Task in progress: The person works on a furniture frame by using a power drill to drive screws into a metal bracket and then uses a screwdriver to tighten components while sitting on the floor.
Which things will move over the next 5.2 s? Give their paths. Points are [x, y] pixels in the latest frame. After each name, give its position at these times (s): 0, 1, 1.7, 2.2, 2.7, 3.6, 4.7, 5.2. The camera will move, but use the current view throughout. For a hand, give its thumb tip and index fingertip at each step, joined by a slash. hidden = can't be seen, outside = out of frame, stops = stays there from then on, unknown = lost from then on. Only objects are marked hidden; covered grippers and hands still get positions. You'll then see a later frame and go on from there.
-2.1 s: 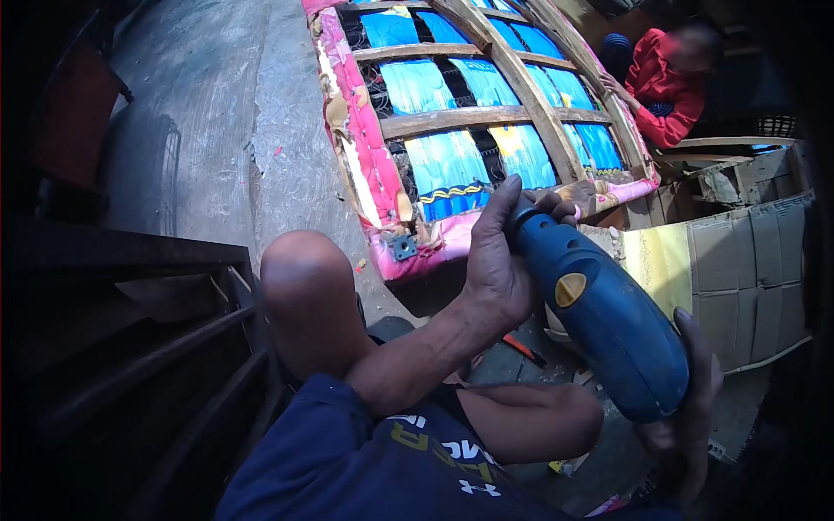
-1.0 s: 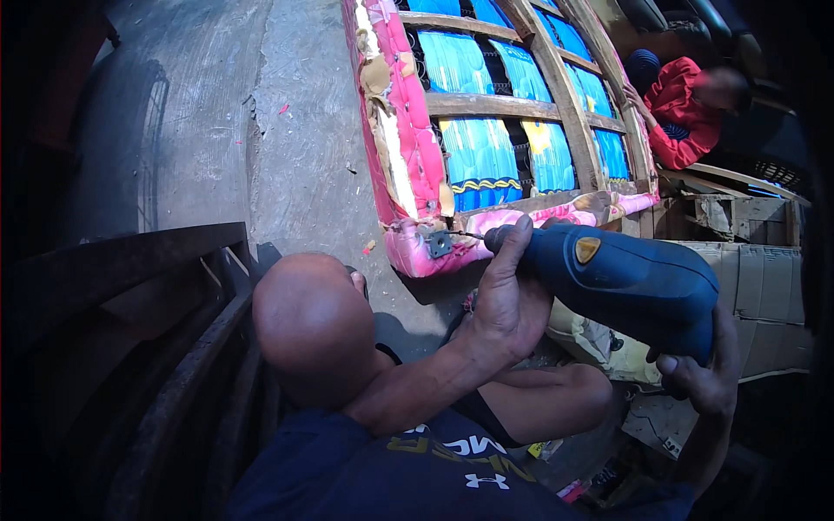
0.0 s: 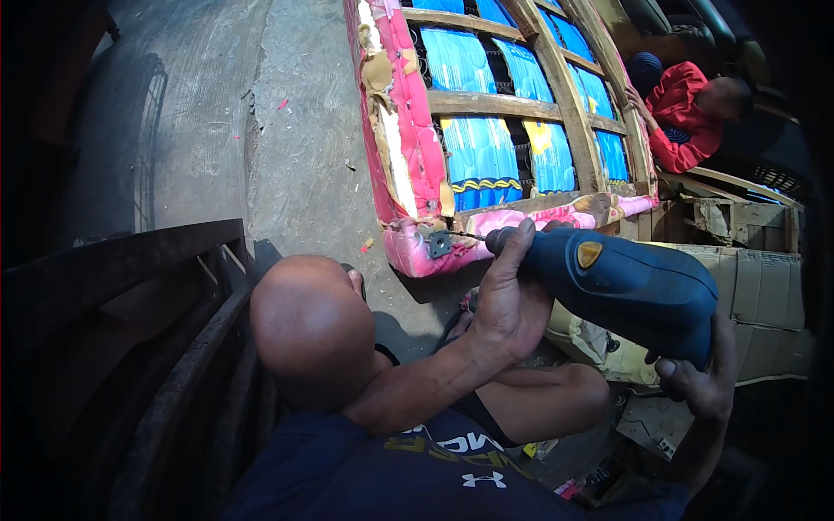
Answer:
blue power drill: [615, 287] [610, 283] [590, 274] [583, 273] [587, 264] [579, 255] [557, 349] [544, 346]
small square metal bracket: [439, 244] [439, 244] [439, 244] [439, 244] [434, 245] [429, 251] [417, 236] [413, 234]
left hand: [522, 217]/[562, 224] [512, 217]/[553, 220] [495, 214]/[530, 214] [489, 236]/[512, 243] [431, 260]/[425, 234] [419, 263]/[414, 238] [394, 253]/[407, 224] [401, 245]/[405, 220]
right hand: [659, 367]/[690, 283] [658, 362]/[685, 264] [641, 344]/[654, 251] [628, 356]/[650, 242] [632, 336]/[637, 236] [635, 315]/[621, 229] [569, 396]/[592, 359] [549, 377]/[566, 353]

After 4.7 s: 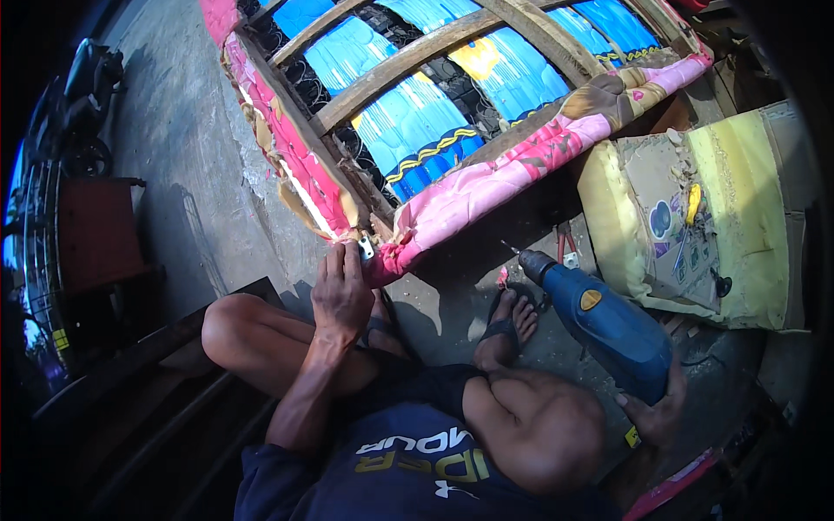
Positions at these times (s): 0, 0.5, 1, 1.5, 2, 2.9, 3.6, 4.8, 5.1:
small square metal bracket: [366, 246] [358, 248] [352, 238] [345, 247] [352, 250] hidden [357, 246] hidden hidden
small dark screw: hidden hidden hidden hidden hidden hidden hidden [399, 230] [374, 227]
left hand: [358, 267]/[351, 240] [355, 260]/[345, 238] [368, 250]/[344, 249] [333, 219]/[336, 230] [348, 243]/[347, 231] [346, 233]/[332, 231] [338, 243]/[333, 243] [413, 248]/[398, 237] [369, 234]/[376, 219]
right hand: [618, 397]/[664, 331] [616, 358]/[644, 317] [606, 362]/[637, 324] stops

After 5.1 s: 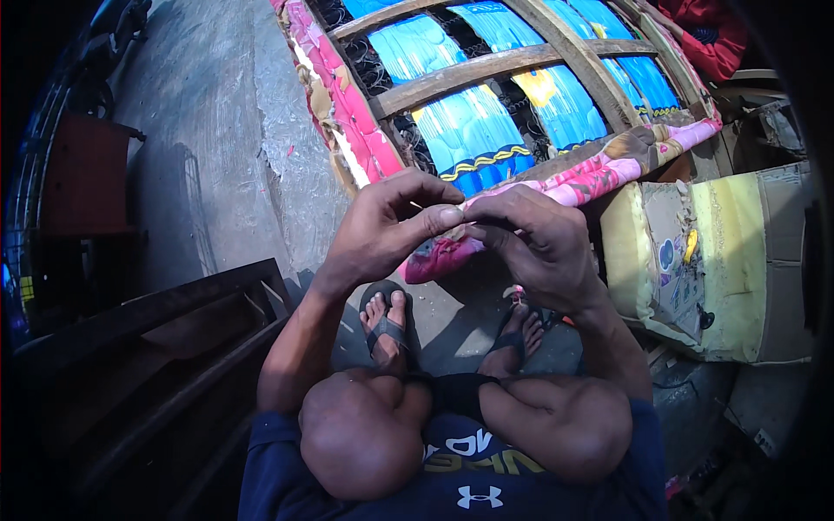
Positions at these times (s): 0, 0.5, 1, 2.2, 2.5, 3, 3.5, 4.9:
small dark screw: [467, 216] [474, 230] [454, 237] [417, 244] hidden hidden hidden hidden
left hand: [459, 222]/[458, 211] [419, 270]/[415, 234] [429, 267]/[411, 236] [439, 262]/[424, 233] [439, 264]/[425, 234] [439, 267]/[424, 233] [437, 268]/[423, 236] [432, 261]/[416, 232]
right hand: [479, 235]/[477, 209] [487, 231]/[481, 223] [469, 238]/[468, 231] [429, 247]/[423, 235] [434, 248]/[422, 234] [438, 262]/[432, 249] [439, 275]/[425, 259] [438, 250]/[445, 243]

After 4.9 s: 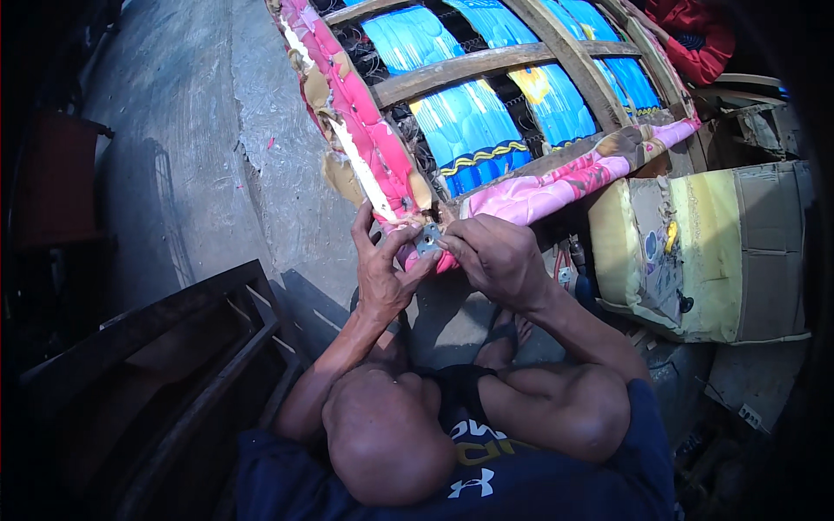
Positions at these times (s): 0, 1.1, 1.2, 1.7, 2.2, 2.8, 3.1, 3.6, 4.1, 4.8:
yellow-handled screwdriver: [670, 242] [670, 242] [670, 242] [670, 242] [673, 234] [662, 228] [651, 239] [552, 248] [547, 241] [530, 263]
small square metal bracket: [429, 240] [429, 237] [430, 239] [407, 244] [409, 230] [420, 233] [426, 232] stops
left hand: [430, 253]/[415, 224] [431, 254]/[418, 223] [428, 255]/[416, 224] [425, 250]/[422, 225] [416, 240]/[419, 231] [435, 249]/[435, 237] [438, 248]/[436, 236] [441, 248]/[438, 236] stops
right hand: [447, 242]/[454, 235] [456, 257]/[455, 245] [455, 260]/[454, 249] [431, 253]/[437, 234] [670, 226]/[677, 229] [672, 234]/[671, 215] [665, 238]/[727, 181] [540, 260]/[622, 228] [538, 262]/[596, 228] [533, 301]/[565, 259]

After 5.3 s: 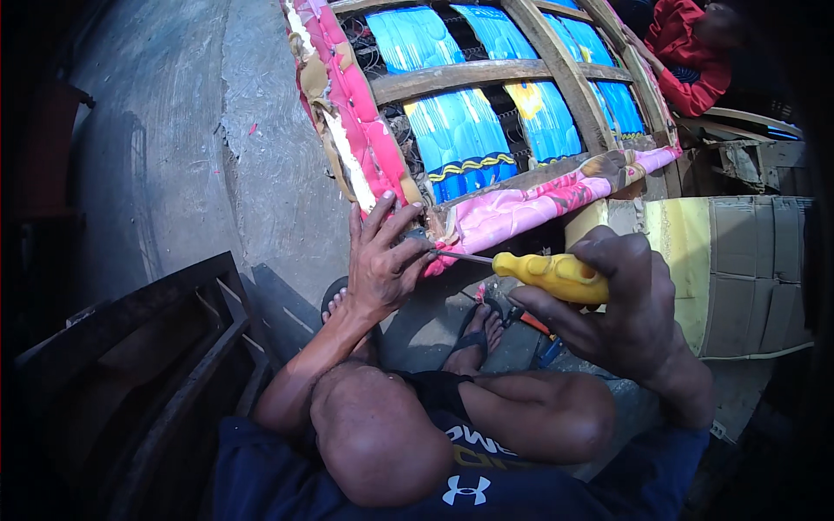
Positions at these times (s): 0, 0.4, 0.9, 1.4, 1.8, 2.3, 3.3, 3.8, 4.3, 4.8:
yellow-handled screwdriver: [528, 268] [538, 250] [512, 276] [503, 270] [520, 254] [499, 250] [513, 269] [473, 270] [529, 234] [511, 271]
left hand: [427, 260]/[424, 247] [426, 258]/[427, 246] [414, 263]/[419, 229] [415, 265]/[414, 235] [411, 269]/[412, 241] [411, 270]/[414, 241] [415, 266]/[419, 236] [414, 267]/[418, 237] [414, 268]/[417, 236] [429, 257]/[430, 238]
right hand: [532, 311]/[566, 252] [542, 299]/[530, 230] [547, 306]/[550, 262] [561, 320]/[544, 271] [553, 307]/[547, 265] [549, 320]/[530, 264] [563, 322]/[540, 259] [523, 320]/[509, 261] [584, 301]/[574, 230] [565, 320]/[554, 261]

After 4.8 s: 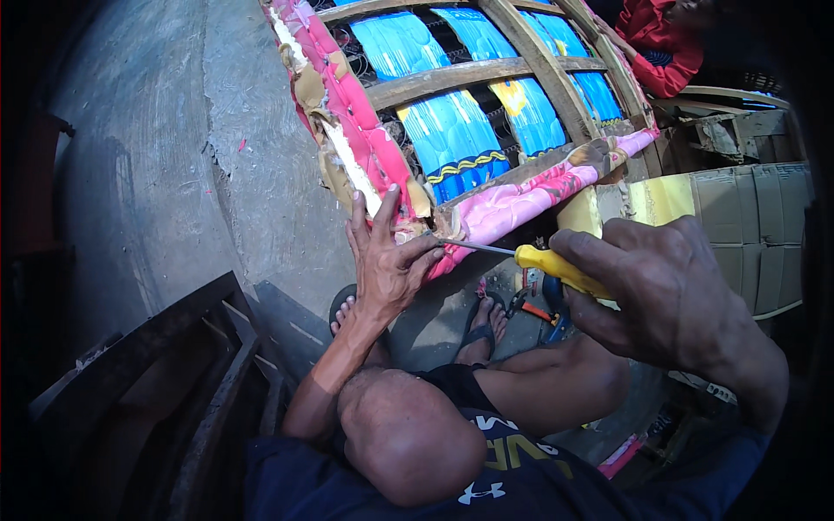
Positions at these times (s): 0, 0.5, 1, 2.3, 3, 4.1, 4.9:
yellow-handled screwdriver: [540, 260] [530, 265] [519, 271] [507, 271] [501, 271] [503, 265] [505, 250]
right hand: [583, 300]/[568, 249] [570, 298]/[566, 260] [571, 306]/[567, 272] [545, 316]/[532, 276] [554, 324]/[527, 282] [513, 295]/[517, 266] [534, 287]/[547, 258]

